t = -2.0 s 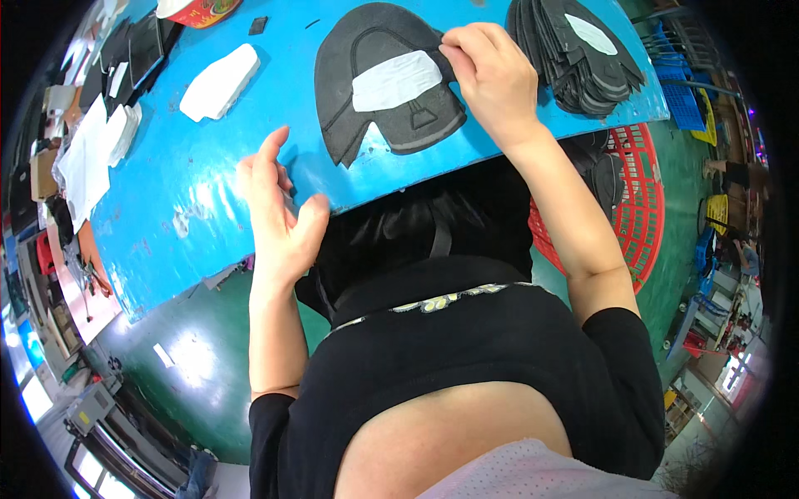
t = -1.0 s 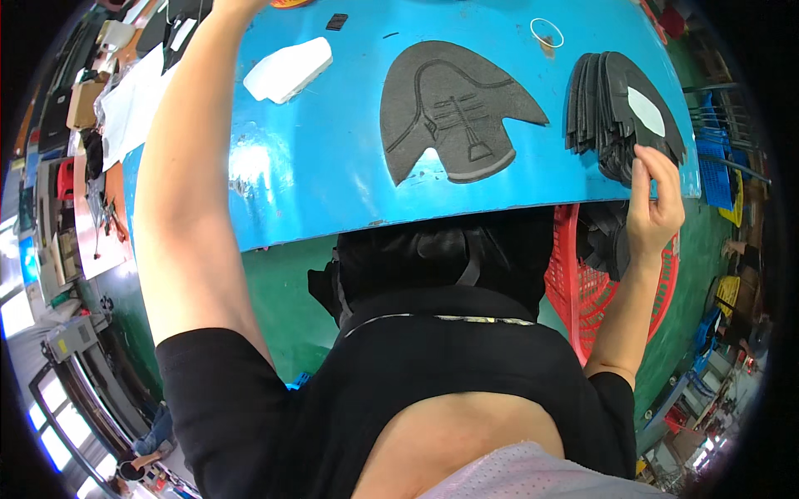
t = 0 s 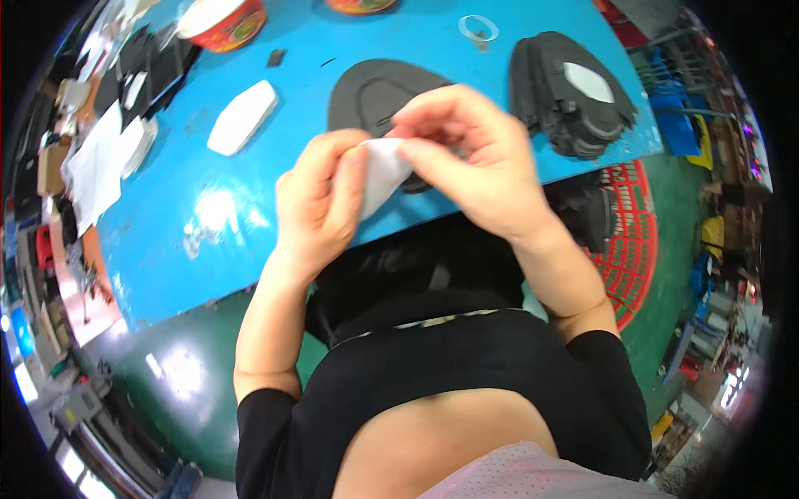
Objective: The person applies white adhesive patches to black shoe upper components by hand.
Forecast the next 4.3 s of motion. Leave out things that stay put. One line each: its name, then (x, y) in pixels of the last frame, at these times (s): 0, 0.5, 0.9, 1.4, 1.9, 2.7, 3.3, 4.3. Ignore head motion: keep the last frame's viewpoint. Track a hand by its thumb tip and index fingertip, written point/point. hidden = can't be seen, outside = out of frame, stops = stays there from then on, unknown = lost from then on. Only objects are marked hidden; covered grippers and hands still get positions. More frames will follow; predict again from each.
white adhesive patch: (381, 170) (364, 134) (401, 128) (399, 153) (405, 167) (467, 83) (393, 104) (407, 136)
white patch backing sheet: hidden hidden hidden hidden (378, 140) (254, 91) stops
left hand: (353, 153)/(360, 145) (374, 187)/(362, 156) (399, 177)/(384, 145) (382, 173)/(382, 160) (347, 155)/(360, 154) (221, 78)/(206, 69) (328, 110)/(397, 109) (377, 147)/(374, 116)
right hand: (405, 149)/(401, 126) (386, 154)/(408, 128) (402, 152)/(409, 127) (403, 164)/(416, 134) (427, 146)/(431, 118) (475, 78)/(487, 60) (396, 143)/(401, 114) (431, 119)/(438, 102)

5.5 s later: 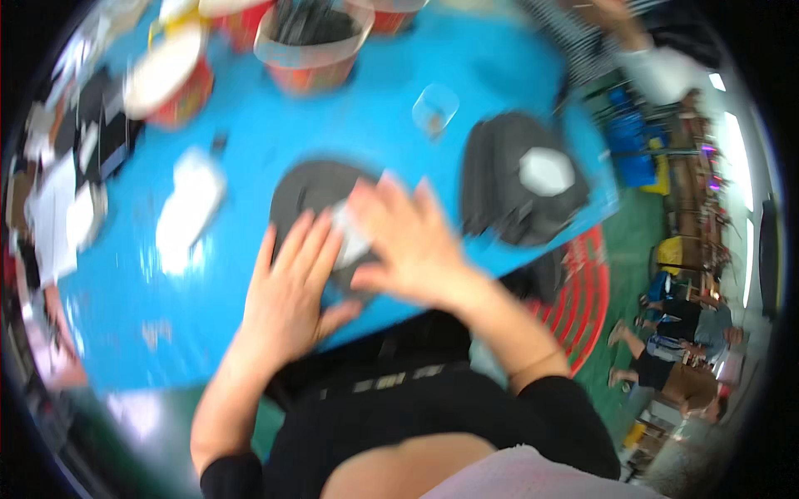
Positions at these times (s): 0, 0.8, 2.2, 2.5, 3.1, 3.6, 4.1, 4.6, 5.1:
black shoe upper: (335, 218) (335, 218) (335, 218) (335, 218) (334, 218) (506, 160) (534, 168) (501, 168) (512, 176)
white adhesive patch: (351, 233) (344, 229) (337, 232) (346, 214) (341, 219) (508, 172) (535, 172) (506, 176) (514, 187)
stack of black shoe uppers: (521, 178) (521, 178) (521, 178) (521, 178) (521, 178) (521, 178) (521, 178) (501, 184) (513, 188)
left hand: (353, 310)/(332, 232) (351, 300)/(328, 234) (353, 329)/(329, 262) (335, 320)/(298, 256) (311, 315)/(274, 267) (296, 319)/(260, 276) (434, 203)/(392, 162) (493, 164)/(451, 159) (490, 185)/(452, 148)
right hand: (359, 274)/(359, 199) (354, 267)/(355, 197) (352, 268)/(356, 197) (401, 202)/(407, 164) (390, 220)/(397, 188) (581, 175)/(579, 157) (584, 139)/(591, 133) (532, 158)/(528, 160) (549, 176)/(537, 156)

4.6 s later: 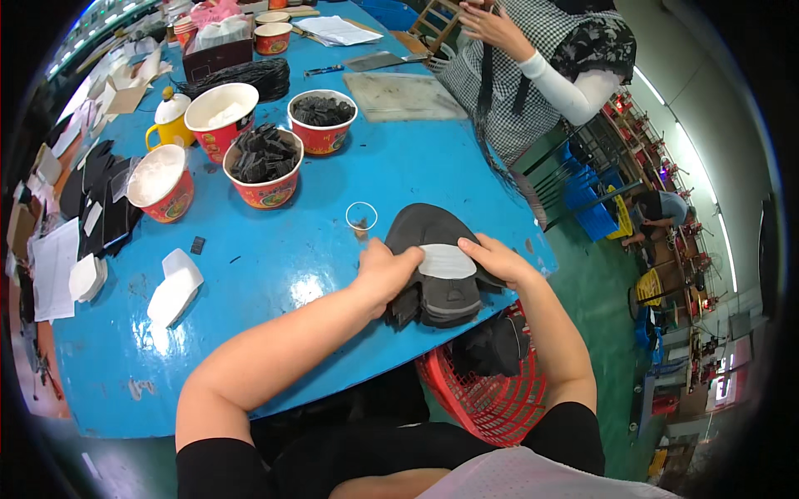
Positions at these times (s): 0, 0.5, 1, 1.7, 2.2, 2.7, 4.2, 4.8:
black shoe upper: (439, 254) (449, 260) (442, 272) (299, 274) (302, 316) (313, 310) (285, 266) (361, 204)
white adhesive patch: (444, 261) (453, 269) (444, 288) (302, 295) (305, 333) (313, 325) (289, 287) (374, 216)
stack of black shoe uppers: (437, 268) (448, 270) (436, 286) (281, 266) (293, 299) (302, 289) (276, 264) (342, 187)
left hand: (422, 251)/(392, 253) (424, 270)/(392, 244) (395, 282)/(369, 231) (253, 313)/(218, 237) (275, 345)/(232, 283) (277, 338)/(239, 274) (243, 321)/(226, 263) (243, 294)/(268, 258)
right hand: (459, 240)/(464, 243) (474, 252)/(470, 237) (477, 290)/(467, 249) (327, 293)/(330, 213) (318, 324)/(336, 255) (341, 331)/(352, 253) (326, 301)/(328, 235) (396, 229)/(421, 187)

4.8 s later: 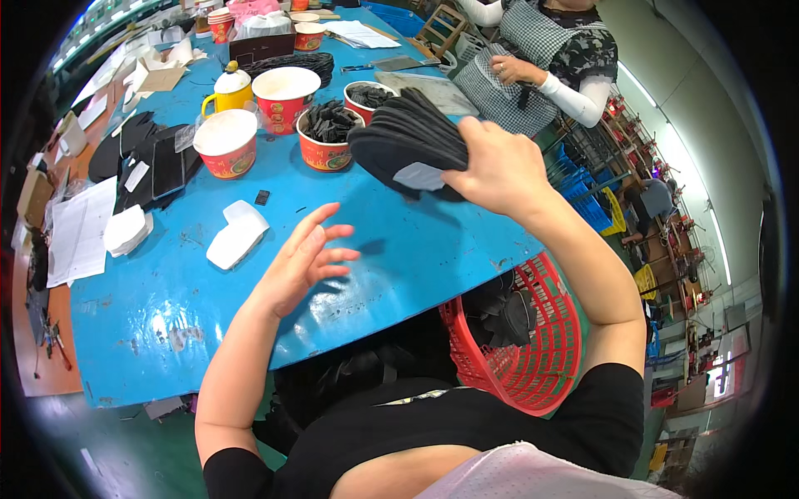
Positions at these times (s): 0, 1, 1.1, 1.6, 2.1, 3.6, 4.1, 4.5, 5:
stack of black shoe uppers: (409, 145) (326, 255) (326, 255) (325, 253) (336, 264) (328, 277) (324, 278) (321, 274) (326, 272)
black shoe upper: hidden (351, 224) (349, 221) (349, 219) (429, 150) (331, 266) stops
left hand: (319, 227)/(328, 210) (311, 246)/(303, 221) (312, 249)/(302, 221) (315, 247)/(299, 221) (315, 252)/(296, 230) (291, 255)/(283, 232) (291, 270)/(282, 237) (284, 268)/(278, 234) (290, 269)/(271, 223)
right hand: (445, 179)/(461, 151) (323, 264)/(341, 253) (334, 257)/(345, 255) (337, 266)/(349, 251) (500, 133)/(489, 120) (351, 235)/(359, 228) (346, 254)/(350, 230) (348, 257)/(345, 229) (352, 253)/(335, 222)

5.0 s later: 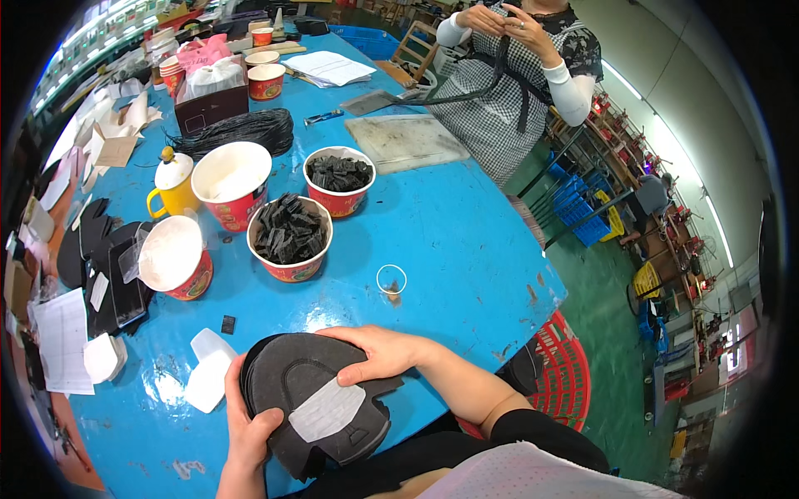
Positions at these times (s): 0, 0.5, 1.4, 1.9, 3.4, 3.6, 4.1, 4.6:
stack of black shoe uppers: (315, 405) (313, 404) (319, 405) (319, 408) (327, 412) (323, 420) (325, 407) (324, 403)
left hand: (276, 416)/(246, 353) (271, 416)/(243, 359) (283, 409)/(249, 367) (278, 404)/(257, 379) (285, 408)/(267, 381) (267, 405)/(264, 370) (276, 391)/(269, 376) (280, 398)/(265, 371)
right hand: (339, 383)/(315, 336) (339, 387)/(317, 342) (329, 351)/(313, 348) (327, 349)/(311, 350) (330, 347)/(305, 356) (332, 327)/(307, 348) (344, 367)/(306, 348) (342, 381)/(306, 341)

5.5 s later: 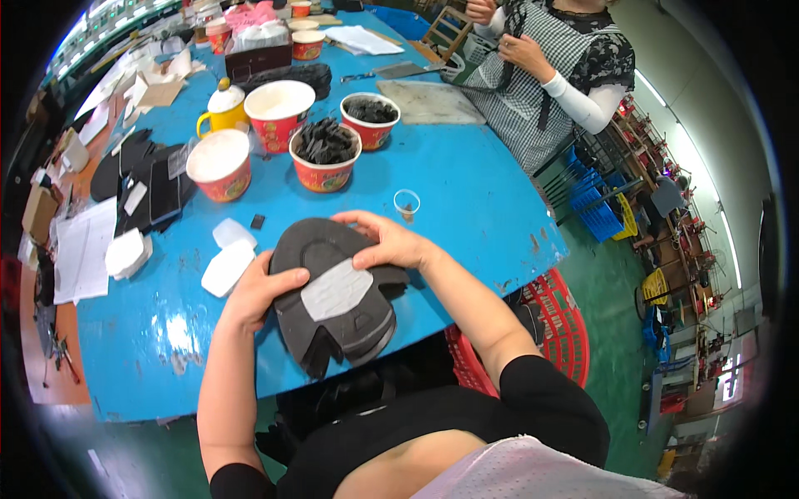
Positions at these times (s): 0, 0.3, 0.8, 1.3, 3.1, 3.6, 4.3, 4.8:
stack of black shoe uppers: (335, 294) (344, 276) (343, 292) (346, 294) (348, 302) (350, 307) (341, 295) (339, 309)
black shoe upper: (335, 282) (342, 259) (342, 279) (347, 283) (348, 293) (351, 295) (342, 285) (339, 309)
white rubber band: (406, 201) (415, 185) (408, 192) (339, 205) (310, 224) (324, 236) (350, 243) (346, 283)
left hand: (306, 273)/(299, 252) (312, 253)/(310, 233) (311, 275)/(305, 242) (318, 281)/(308, 242) (321, 280)/(312, 239) (326, 280)/(311, 246) (317, 265)/(301, 229) (308, 298)/(298, 239)
right hand: (355, 267)/(332, 219) (415, 190)/(415, 176) (408, 200)/(414, 197) (338, 195)/(339, 199) (324, 192)/(304, 199) (344, 246)/(328, 240) (422, 265)/(424, 268) (428, 280)/(429, 281)

